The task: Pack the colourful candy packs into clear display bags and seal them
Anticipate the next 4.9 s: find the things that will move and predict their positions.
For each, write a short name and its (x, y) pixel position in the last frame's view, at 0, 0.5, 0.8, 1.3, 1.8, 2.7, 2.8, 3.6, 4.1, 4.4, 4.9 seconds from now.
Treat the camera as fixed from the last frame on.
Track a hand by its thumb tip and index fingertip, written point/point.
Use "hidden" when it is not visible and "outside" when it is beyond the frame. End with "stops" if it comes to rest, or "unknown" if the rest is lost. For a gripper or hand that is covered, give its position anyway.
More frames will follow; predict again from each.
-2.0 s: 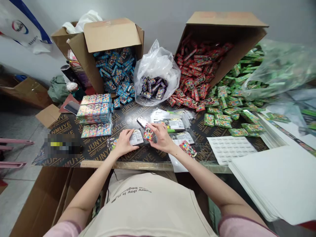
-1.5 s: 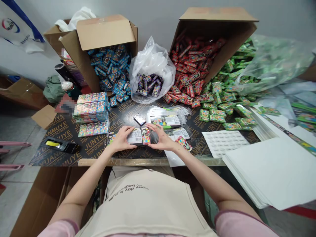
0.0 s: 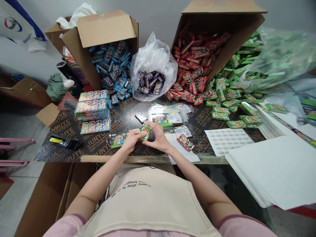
clear display bag with printed card: (124, 139) (128, 139) (128, 141) (132, 140) (142, 135) (144, 140) (145, 140) (148, 141) (148, 141) (147, 142) (144, 142)
green candy pack: (146, 131) (149, 136) (148, 139) (149, 139) (143, 120) hidden hidden hidden hidden hidden hidden
small white paper sheet: (182, 149) (182, 149) (182, 149) (182, 149) (182, 149) (182, 149) (182, 149) (178, 149) (177, 150) (171, 147) (171, 147)
left hand: (147, 132)/(147, 135) (131, 146)/(132, 127) (128, 149)/(133, 129) (133, 149)/(134, 129) (135, 125)/(138, 125) (143, 125)/(142, 122) (144, 125)/(142, 123) (145, 127)/(148, 129) (145, 127)/(148, 128) (145, 127)/(147, 128) (143, 129)/(142, 130)
right hand: (145, 141)/(147, 121) (150, 144)/(148, 126) (151, 147)/(146, 126) (149, 148)/(146, 125) (151, 113)/(147, 112) (148, 123)/(149, 122) (148, 123)/(150, 123) (174, 130)/(173, 130) (172, 135)/(172, 136) (172, 129)/(173, 131) (143, 126)/(143, 118)

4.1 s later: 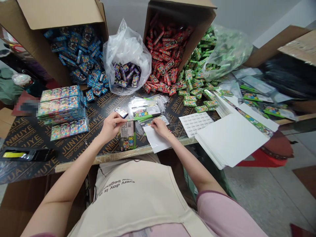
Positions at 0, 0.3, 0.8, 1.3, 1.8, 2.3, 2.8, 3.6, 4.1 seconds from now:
clear display bag with printed card: (128, 135) (127, 136) (125, 136) (122, 134) (113, 132) (116, 131) (114, 137) (114, 138) (111, 139)
small white paper sheet: (157, 138) (151, 137) (151, 137) (151, 137) (153, 137) (152, 135) (149, 133) (151, 121) (151, 121)
left hand: (124, 121)/(128, 122) (124, 121)/(127, 122) (122, 123)/(121, 125) (116, 121)/(119, 119) (120, 145)/(125, 134) (119, 123)/(121, 115) (111, 121)/(112, 122) (111, 126)/(113, 129) (110, 127)/(108, 128)
right hand: (152, 125)/(152, 126) (151, 120)/(153, 121) (121, 120)/(121, 112) (137, 112)/(137, 109) (153, 124)/(153, 125) (154, 123)/(154, 124) (149, 119)/(147, 114) (120, 124)/(117, 124) (107, 123)/(102, 106)

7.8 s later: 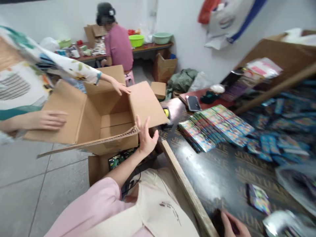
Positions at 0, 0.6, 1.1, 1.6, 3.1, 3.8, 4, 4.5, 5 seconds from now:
purple candy pack with white back: (258, 198) (258, 198) (263, 197) (266, 199) hidden (279, 202) stops
large empty cardboard box: (101, 118) (296, 198) stops
clear display bag with printed card: hidden hidden hidden hidden outside outside outside outside (296, 236)
left hand: (155, 131)/(148, 117) (238, 207)/(251, 198) (265, 206)/(277, 196) (264, 208)/(273, 201) outside outside outside outside/(290, 236) (308, 231)/(280, 220)

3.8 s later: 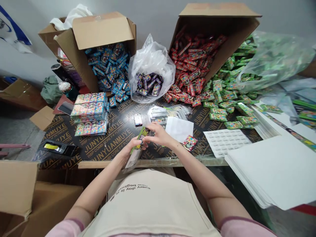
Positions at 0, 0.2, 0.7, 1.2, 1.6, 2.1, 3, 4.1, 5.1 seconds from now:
clear display bag with printed card: (137, 149) (138, 149) (138, 142) (139, 135) (148, 137) (144, 144) (148, 147) (131, 140) (126, 144)
left hand: (141, 140)/(148, 138) (143, 142)/(147, 139) (139, 134)/(139, 138) (137, 130)/(135, 134) (143, 140)/(143, 134) (138, 131)/(142, 134) (146, 140)/(147, 140) (112, 133)/(110, 128) (138, 151)/(136, 134)
right hand: (141, 138)/(145, 135) (143, 140)/(141, 132) (143, 131)/(141, 128) (142, 145)/(140, 138) (147, 134)/(148, 130) (150, 129)/(148, 130) (153, 136)/(150, 135) (143, 136)/(142, 135) (120, 112)/(120, 98)

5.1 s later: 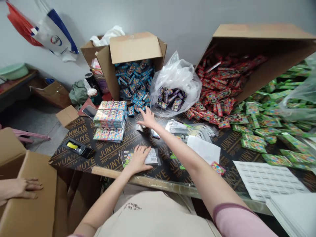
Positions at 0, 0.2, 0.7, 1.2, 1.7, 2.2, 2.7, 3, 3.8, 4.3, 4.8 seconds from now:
blue candy pack: hidden hidden (143, 127) (141, 129) (152, 156) (165, 155) (162, 158) (162, 158) (164, 155) (159, 159) hidden
left hand: (152, 168)/(152, 148) (152, 169)/(152, 148) (151, 167)/(151, 148) (150, 158)/(146, 144) (155, 150)/(154, 154) (147, 167)/(150, 146) (146, 168)/(148, 142) (147, 168)/(145, 140) (144, 166)/(141, 139) (146, 170)/(143, 141) (142, 165)/(145, 143)
right hand: (138, 122)/(140, 109) (136, 107)/(137, 96) (148, 122)/(146, 122) (143, 135)/(142, 129) (155, 168)/(156, 145) (166, 163)/(164, 148) (163, 168)/(161, 147) (164, 168)/(163, 145) (164, 165)/(169, 139) (160, 169)/(162, 143) (157, 139)/(156, 123)

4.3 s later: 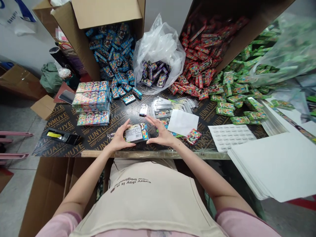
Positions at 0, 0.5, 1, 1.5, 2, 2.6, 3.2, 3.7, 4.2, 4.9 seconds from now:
purple candy pack with white back: (144, 110) (144, 110) (141, 128) (150, 127) (147, 133) hidden hidden hidden hidden hidden
clear display bag with printed card: (128, 135) (126, 133) (116, 137) (122, 135) (129, 136) (132, 131) (132, 132) (129, 134) (128, 132) (133, 130)
red candy pack: hidden hidden hidden hidden hidden hidden (175, 94) (147, 115) (156, 124) (150, 123)
left hand: (134, 144)/(129, 119) (131, 142)/(132, 121) (140, 126)/(140, 128) (132, 142)/(132, 122) (136, 144)/(138, 121) (138, 137)/(139, 118) (145, 134)/(142, 119) (145, 108)/(144, 110) (138, 140)/(138, 120) (139, 137)/(135, 115)
right hand: (146, 140)/(147, 117) (144, 116)/(142, 101) (141, 139)/(144, 112) (150, 135)/(150, 118) (148, 141)/(145, 121) (169, 98)/(175, 90) (175, 97)/(175, 102) (152, 126)/(158, 107) (155, 132)/(156, 118) (150, 136)/(151, 120)

